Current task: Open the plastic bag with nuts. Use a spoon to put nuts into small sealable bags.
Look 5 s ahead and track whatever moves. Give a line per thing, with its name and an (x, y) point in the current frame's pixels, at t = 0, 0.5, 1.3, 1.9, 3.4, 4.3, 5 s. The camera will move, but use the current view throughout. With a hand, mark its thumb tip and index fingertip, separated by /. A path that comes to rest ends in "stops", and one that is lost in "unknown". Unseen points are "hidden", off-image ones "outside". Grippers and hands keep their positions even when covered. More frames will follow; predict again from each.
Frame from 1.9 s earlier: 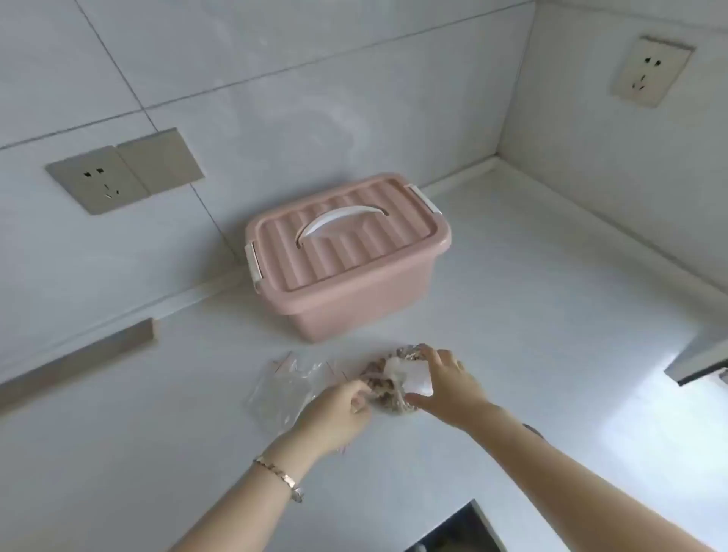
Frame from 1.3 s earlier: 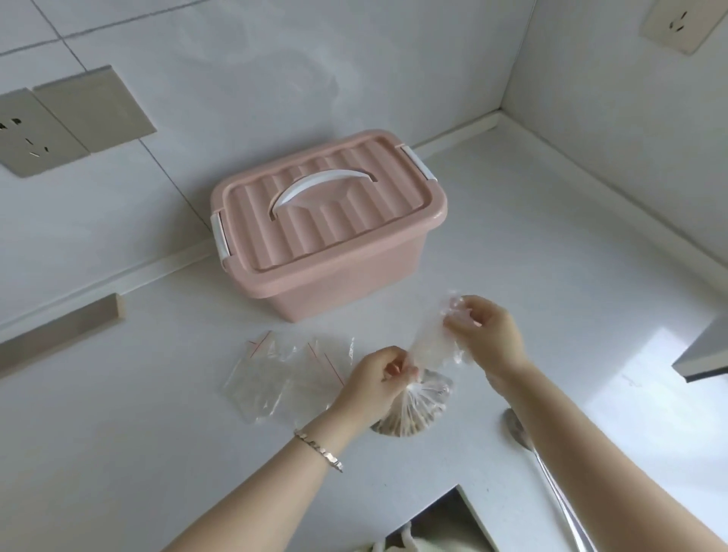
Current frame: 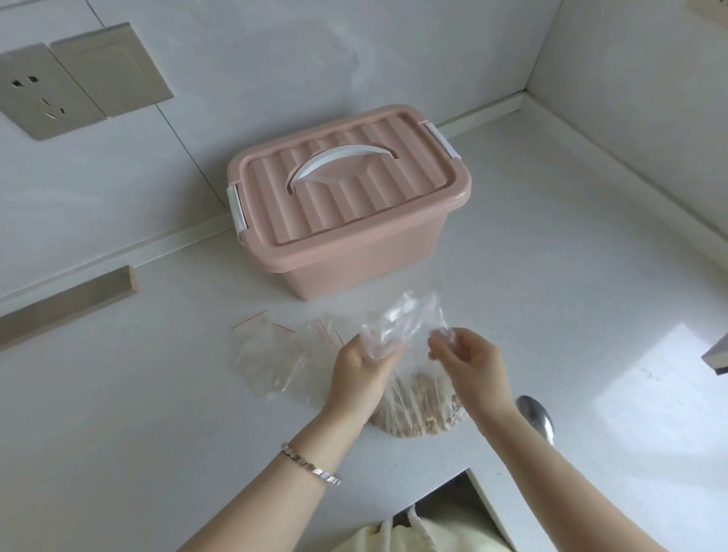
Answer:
clear plastic bag of nuts: (414, 381) (418, 368) (408, 383) (410, 379) (417, 406) (396, 403) (414, 423)
small zip bag with red seal: (262, 351) (262, 351) (262, 351) (262, 351) (262, 351) (254, 342) (389, 369)
left hand: (406, 338)/(401, 343) (359, 341)/(385, 300) (365, 347)/(386, 361) (354, 348)/(378, 344) (376, 426)/(383, 366) (286, 340)/(267, 318) (372, 383)/(389, 367)
right hand: (430, 336)/(430, 342) (464, 312)/(456, 308) (427, 357)/(441, 381) (458, 377)/(429, 362) (454, 419)/(443, 369) (410, 392)/(401, 349) (386, 355)/(386, 341)

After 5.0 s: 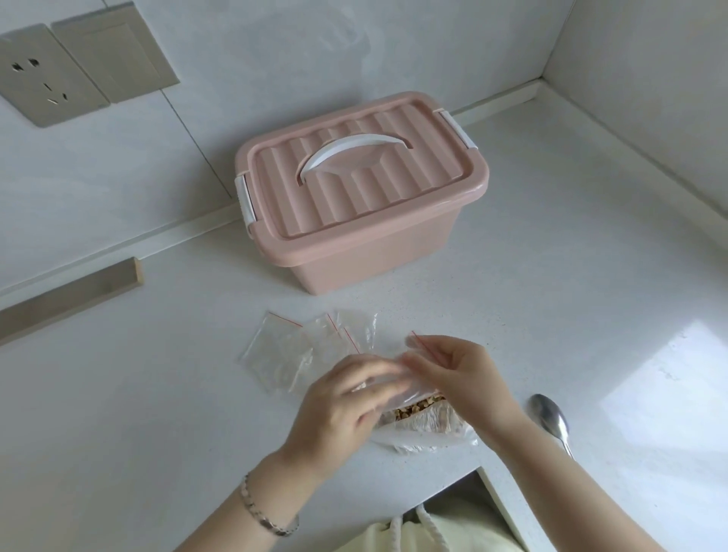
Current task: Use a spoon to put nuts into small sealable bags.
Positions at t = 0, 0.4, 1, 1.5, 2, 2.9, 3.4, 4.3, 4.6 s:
metal spoon: (563, 442) (563, 442) (563, 442) (563, 442) (563, 442) (563, 442) (563, 442) (563, 442) (563, 420)
small zip bag with red seal: (407, 370) (434, 376) (415, 376) (422, 388) (432, 387) (435, 399) (442, 407) (485, 432) (463, 420)
left hand: (387, 382)/(405, 366) (442, 357)/(434, 363) (421, 366)/(424, 363) (418, 373)/(426, 380) (418, 373)/(431, 387) (456, 428)/(436, 338) (446, 430)/(432, 352) (464, 471)/(466, 376) (464, 431)/(441, 382)
right hand: (401, 353)/(400, 339) (422, 371)/(408, 344) (419, 377)/(403, 363) (417, 382)/(411, 388) (431, 376)/(418, 390) (433, 379)/(446, 387) (427, 386)/(419, 406) (467, 420)/(442, 404) (518, 403)/(503, 390)

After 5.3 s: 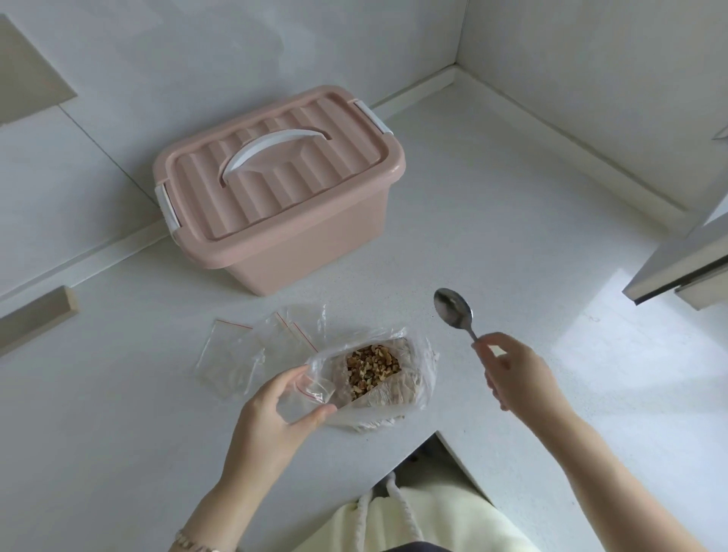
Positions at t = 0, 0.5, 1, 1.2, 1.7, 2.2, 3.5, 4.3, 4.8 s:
metal spoon: (477, 339) (414, 376) (388, 349) (402, 350) (386, 377) (417, 354) (394, 372) (414, 344) (391, 342)
small zip bag with red seal: (307, 395) (302, 403) (316, 405) (318, 405) (316, 405) (312, 390) (305, 398) (321, 388) (320, 388)
left hand: (334, 413)/(315, 372) (331, 415)/(311, 384) (340, 416)/(319, 378) (343, 416)/(323, 377) (340, 415)/(319, 375) (341, 404)/(315, 353) (329, 399)/(322, 378) (351, 400)/(327, 354) (350, 402)/(318, 355)
right hand: (476, 345)/(469, 346) (438, 365)/(423, 375) (405, 339)/(405, 339) (424, 347)/(418, 344) (418, 351)/(404, 374) (475, 325)/(451, 347) (402, 351)/(419, 379) (476, 305)/(457, 334) (426, 318)/(419, 333)

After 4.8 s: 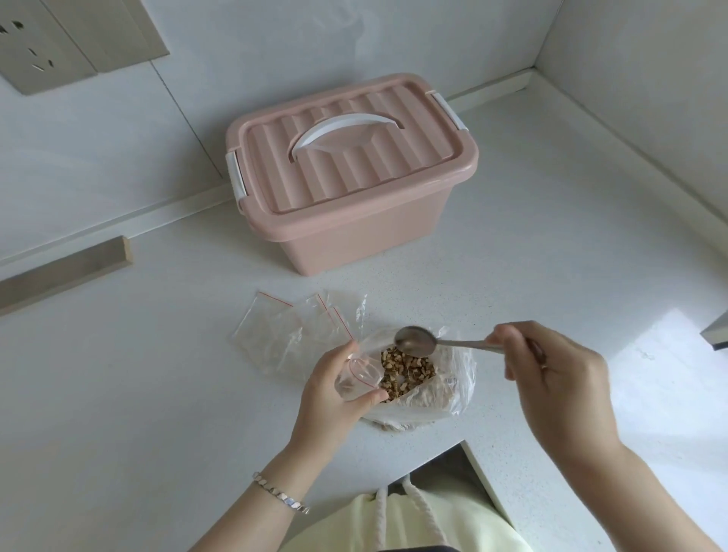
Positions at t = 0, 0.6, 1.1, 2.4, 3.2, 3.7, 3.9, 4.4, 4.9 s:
metal spoon: (464, 344) (441, 370) (460, 377) (433, 382) (461, 353) (458, 355) (450, 369) (440, 396) (470, 358)
left hand: (387, 395)/(363, 343) (384, 398)/(363, 351) (382, 398)/(366, 354) (376, 403)/(360, 360) (389, 397)/(369, 352) (384, 397)/(369, 356) (380, 398)/(363, 357) (374, 395)/(354, 354) (386, 393)/(366, 349)
right hand: (502, 326)/(483, 340) (464, 358)/(451, 373) (512, 361)/(489, 377) (459, 361)/(448, 382) (529, 315)/(502, 345) (484, 335)/(477, 354) (472, 358)/(467, 369) (476, 369)/(459, 393) (537, 331)/(510, 355)

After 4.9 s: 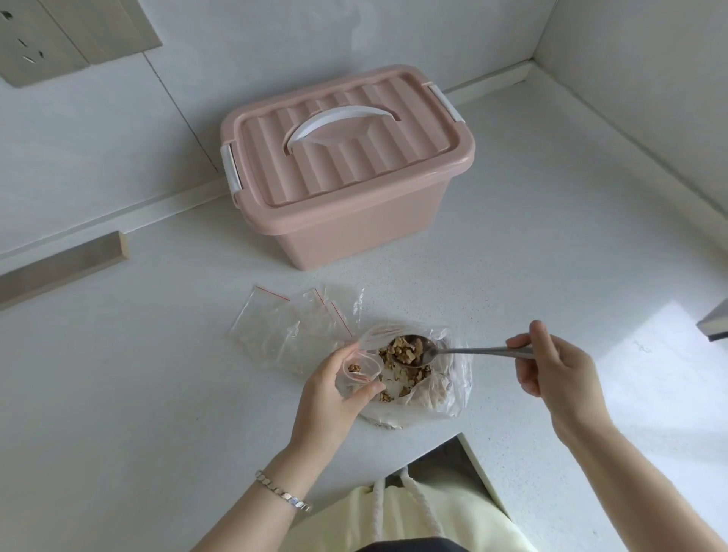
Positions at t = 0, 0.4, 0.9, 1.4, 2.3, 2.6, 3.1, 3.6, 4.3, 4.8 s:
metal spoon: (466, 351) (430, 357) (448, 364) (440, 389) (427, 357) (460, 341) (450, 364) (432, 388) (465, 362) (437, 346)
small zip bag with red seal: (358, 371) (367, 376) (346, 372) (342, 365) (371, 375) (361, 371) (345, 376) (345, 372) (363, 375) (362, 372)
left hand: (382, 386)/(362, 342) (392, 387)/(372, 340) (369, 384)/(350, 345) (365, 375)/(345, 336) (392, 388)/(373, 338) (389, 382)/(366, 339) (364, 387)/(338, 345) (365, 379)/(358, 356) (380, 386)/(369, 355) (379, 380)/(371, 352)
right hand: (533, 323)/(506, 347) (459, 328)/(450, 361) (477, 362)/(463, 370) (485, 368)/(465, 389) (450, 327)/(446, 360) (520, 325)/(493, 341) (470, 346)/(466, 362) (454, 365)/(443, 387) (532, 329)/(508, 355) (481, 332)/(463, 349)

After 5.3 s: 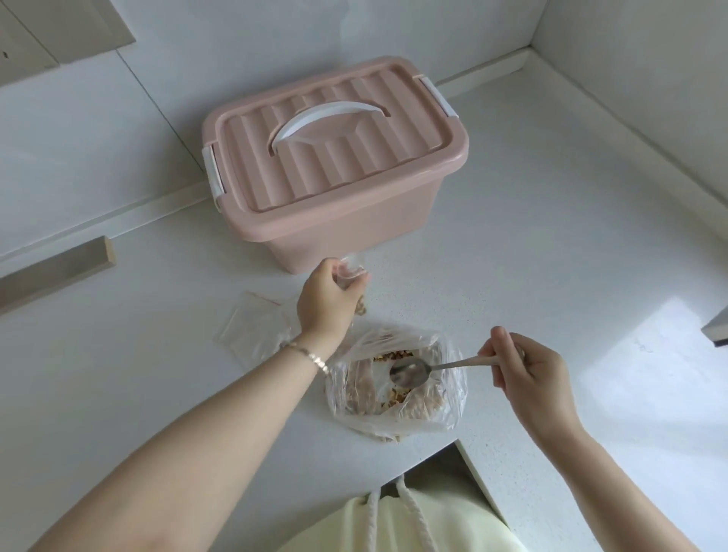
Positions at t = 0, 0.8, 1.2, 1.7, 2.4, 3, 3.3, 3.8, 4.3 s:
metal spoon: (457, 364) (455, 363) (455, 378) (451, 353) (425, 379) (441, 380) (445, 378) (441, 381) (443, 384)
small zip bag with red seal: (354, 285) (377, 265) stops
small zip bag with red seal: (307, 336) (307, 336) (302, 330) (294, 335) (366, 335) (404, 342) (401, 345) (398, 353) (401, 356)
left hand: (366, 272)/(347, 267) (292, 334)/(262, 319) (279, 332)/(269, 316) (276, 333)/(274, 337) (318, 307)/(315, 309) (417, 342)/(429, 352) (398, 344)/(422, 358) (402, 359)/(423, 374) (402, 365)/(423, 366)
right hand: (496, 327)/(479, 363) (498, 336)/(484, 374) (501, 338)/(477, 379) (511, 317)/(470, 358) (405, 341)/(404, 355) (398, 362)/(408, 373) (396, 359)/(413, 369) (392, 377)/(417, 381) (398, 373)/(410, 383)

